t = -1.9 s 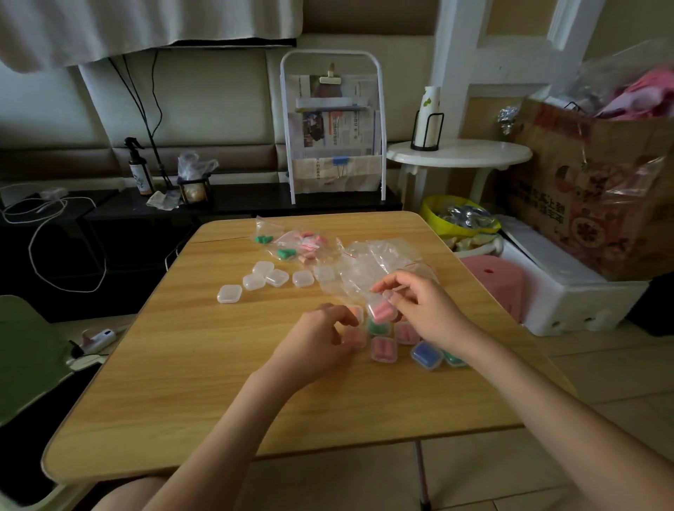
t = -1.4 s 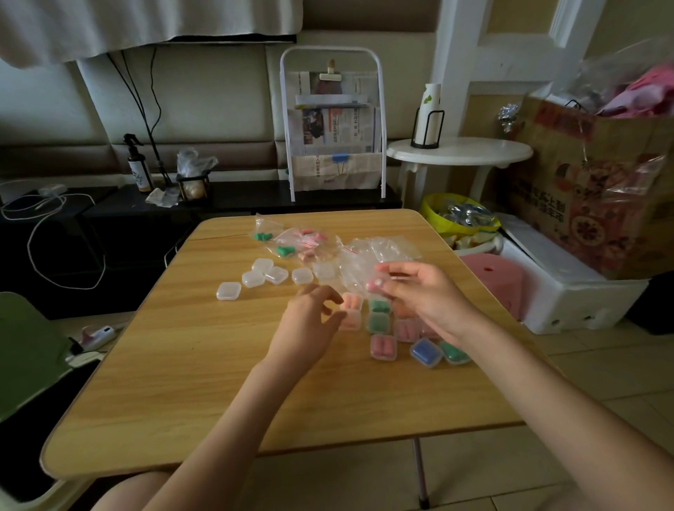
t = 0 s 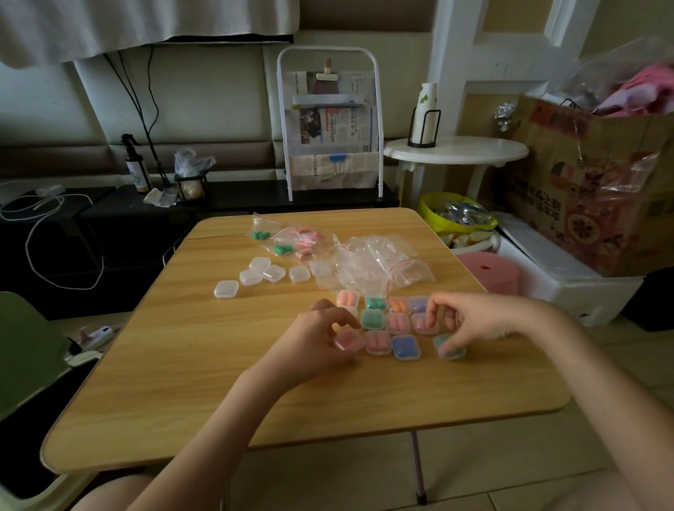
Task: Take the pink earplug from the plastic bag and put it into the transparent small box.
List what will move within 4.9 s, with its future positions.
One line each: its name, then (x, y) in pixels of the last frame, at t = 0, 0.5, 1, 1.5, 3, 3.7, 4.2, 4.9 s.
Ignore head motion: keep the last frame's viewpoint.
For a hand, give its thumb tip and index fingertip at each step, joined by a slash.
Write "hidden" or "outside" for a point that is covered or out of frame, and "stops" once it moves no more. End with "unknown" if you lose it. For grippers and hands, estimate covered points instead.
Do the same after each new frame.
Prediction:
small clear box with green earplugs: (449, 347) (432, 341) stops
clear plastic zip bag: (297, 238) (297, 238) (292, 235) (292, 234) (317, 292) (312, 276) (314, 276) (307, 266)
pair of pink earplugs: (305, 239) (305, 239) (301, 236) (307, 236) hidden hidden hidden (296, 268)
small transparent box: (299, 274) (299, 274) (299, 274) (287, 280) stops
left hand: (359, 351)/(362, 323) (361, 345)/(353, 319) (297, 283)/(296, 253) (290, 286)/(290, 266) (320, 290)/(319, 304) (310, 274)/(312, 299) (305, 274)/(300, 298) (332, 278)/(321, 295)
right hand: (437, 356)/(427, 329) (406, 315)/(413, 312) (313, 246)/(307, 231) (312, 235)/(315, 228) (304, 309)/(327, 314) (313, 276)/(319, 293) (322, 279)/(334, 282) (324, 286)/(312, 288)

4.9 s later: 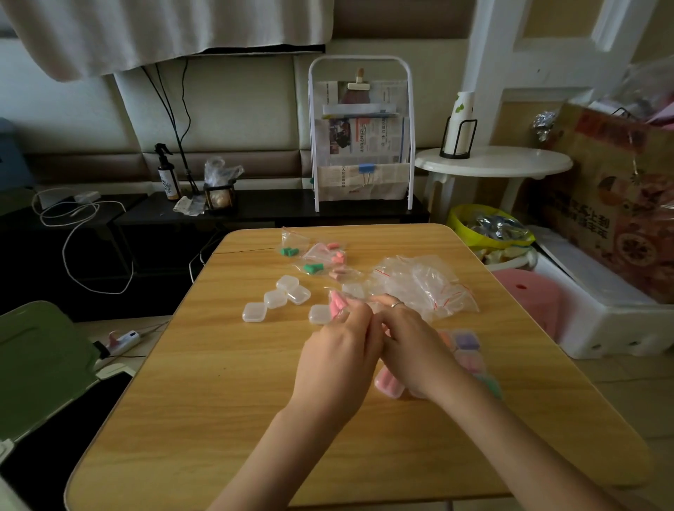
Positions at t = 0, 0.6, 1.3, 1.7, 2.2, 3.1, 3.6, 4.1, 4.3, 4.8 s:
clear plastic zip bag: (350, 302) (364, 300) (372, 299) (366, 313) (370, 315) (326, 302) (339, 300) (354, 298) (363, 300) (364, 296)
pair of pink earplugs: (337, 303) (347, 287) (360, 292) (353, 306) (358, 313) (376, 307) (476, 297) (445, 268) (402, 287) (414, 291)
left hand: (376, 316)/(364, 336) (344, 306)/(339, 300) (344, 294)/(343, 298) (345, 301)/(339, 306) (350, 307)/(345, 312) (286, 286)/(288, 290) (296, 290)/(298, 296) (313, 294)/(315, 298) (328, 301)/(326, 302) (333, 300)/(333, 289)
right hand: (364, 320)/(348, 320) (356, 313)/(354, 281) (363, 304)/(364, 293) (350, 317)/(348, 300) (357, 319)/(359, 308) (372, 307)/(367, 306) (481, 298)/(484, 300) (441, 265)/(446, 276) (401, 286)/(409, 295) (430, 279)/(430, 306)

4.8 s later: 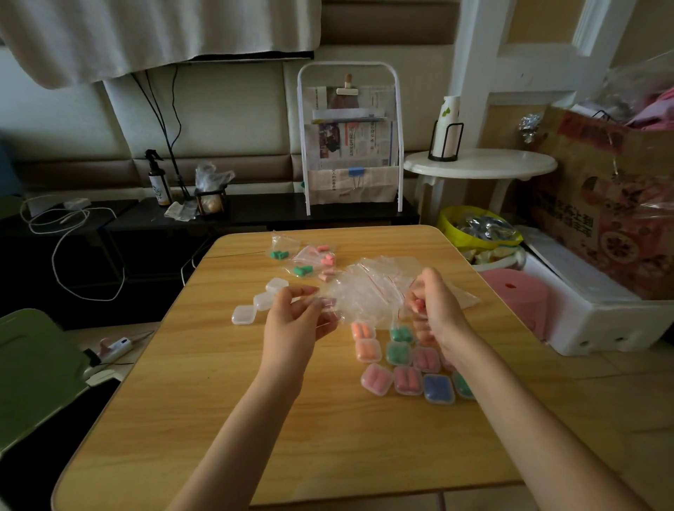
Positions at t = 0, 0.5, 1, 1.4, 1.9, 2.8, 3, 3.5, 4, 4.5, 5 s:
clear plastic zip bag: (350, 296) (353, 293) (334, 326) (336, 328) (339, 332) (339, 321) (336, 331) (341, 331) stops
pair of pink earplugs: (399, 290) (411, 294) (395, 306) (394, 306) (392, 307) (401, 299) (396, 301) stops
left hand: (319, 300)/(319, 290) (321, 297)/(316, 284) (322, 287)/(326, 293) (343, 296)/(324, 272) (345, 308)/(327, 281) (330, 295)/(313, 273) (329, 297)/(313, 270) (341, 304)/(326, 285) (344, 305)/(334, 289) (350, 306)/(333, 288) (349, 310)/(334, 295)
right hand: (414, 278)/(414, 304) (376, 284)/(371, 296) (352, 300)/(352, 299) (357, 301)/(359, 308) (351, 308)/(355, 309) (357, 294)/(361, 296) (355, 293)/(351, 294) (346, 304)/(352, 301) (345, 311)/(353, 311) (346, 307)/(352, 305) (345, 307)/(348, 302)

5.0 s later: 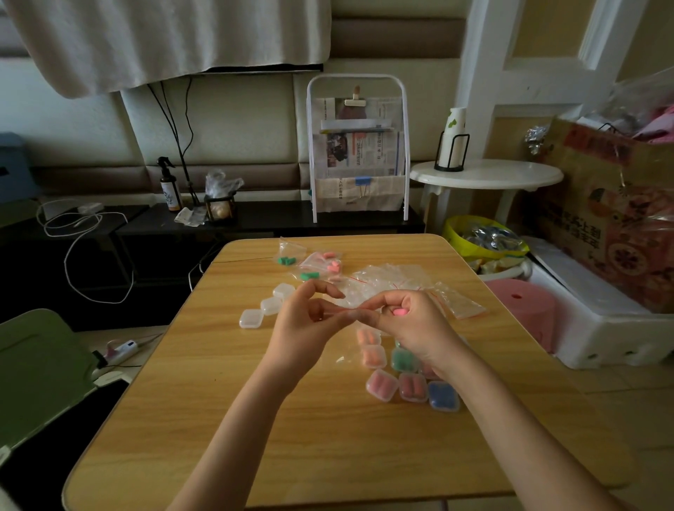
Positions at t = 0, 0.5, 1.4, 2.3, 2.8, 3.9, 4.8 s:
clear plastic zip bag: (350, 335) (352, 319) (381, 300) hidden hidden hidden hidden
pair of pink earplugs: (400, 312) (409, 304) hidden hidden hidden hidden (371, 337)
small transparent box: hidden hidden (318, 319) (353, 304) (350, 303) (359, 313) (343, 311)
left hand: (356, 315)/(341, 300) (342, 298)/(332, 281) (314, 320)/(322, 288) (354, 316)/(356, 286) (364, 319)/(362, 292) (353, 310)/(362, 304) (339, 296)/(351, 303)
right hand: (352, 312)/(355, 308) (364, 297)/(364, 296) (410, 290)/(411, 287) (360, 291)/(353, 308) (359, 293)/(349, 322) (352, 307)/(338, 291) (342, 310)/(336, 291)

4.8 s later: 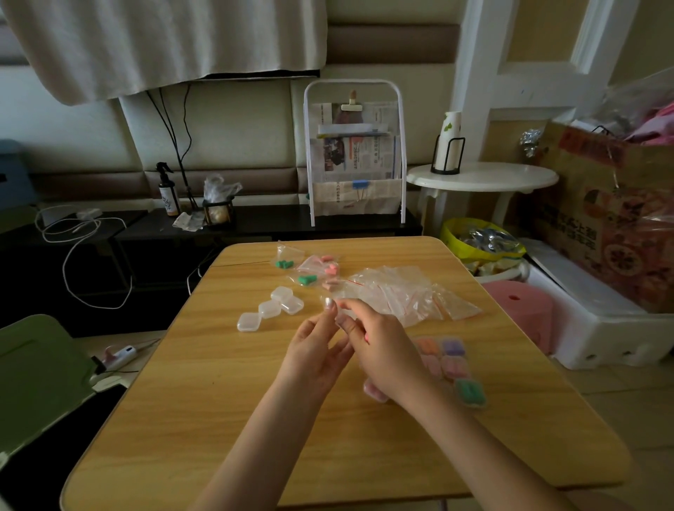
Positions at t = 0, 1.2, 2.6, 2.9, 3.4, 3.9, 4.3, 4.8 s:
pair of pink earplugs: (368, 338) hidden (383, 310) (358, 318) (361, 309) (362, 318) stops
small transparent box: (339, 313) (358, 339) (357, 319) (355, 315) (353, 311) (361, 317) stops
left hand: (335, 298)/(347, 305) (354, 328)/(349, 325) (355, 314)/(360, 305) (349, 313)/(345, 306) (345, 310)/(352, 302) (357, 313)/(361, 303) (355, 315)/(354, 308) (346, 306)/(353, 306)
right hand: (338, 312)/(333, 293) (389, 299)/(371, 284) (356, 309)/(356, 304) (360, 301)/(372, 296) (366, 300)/(372, 282) (369, 309)/(368, 299) (385, 294)/(375, 275) (354, 325)/(348, 301)

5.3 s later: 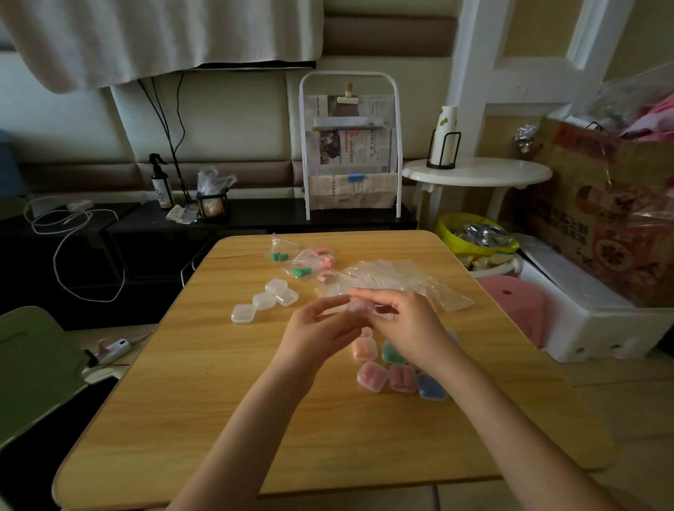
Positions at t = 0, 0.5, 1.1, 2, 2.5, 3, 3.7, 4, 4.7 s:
pair of pink earplugs: (359, 308) (320, 331) (332, 334) (338, 336) (338, 336) (338, 336) (338, 336) (338, 336) hidden
small transparent box: (359, 308) (320, 331) (332, 334) (338, 336) (338, 336) (338, 336) (338, 336) (338, 336) hidden
small transparent box: (242, 313) (242, 313) (242, 313) (242, 308) (273, 315) (282, 317) (284, 342) stops
clear zip bag with pale pink earplugs: (324, 277) (324, 277) (324, 277) (324, 277) (318, 270) (318, 263) (312, 284) (320, 303) (367, 329)
left hand: (365, 308)/(357, 301) (329, 329)/(329, 315) (326, 326)/(330, 321) (250, 317)/(255, 291) (294, 321)/(285, 307) (297, 322)/(301, 305) (298, 289)/(300, 292) (312, 317)/(311, 317) (371, 312)/(358, 319)
right hand: (356, 310)/(347, 284) (425, 296)/(399, 290) (430, 304)/(405, 308) (373, 300)/(364, 299) (321, 268)/(316, 263) (322, 259)/(319, 261) (332, 288)/(315, 283) (363, 289)/(348, 285) (363, 310)/(366, 309)

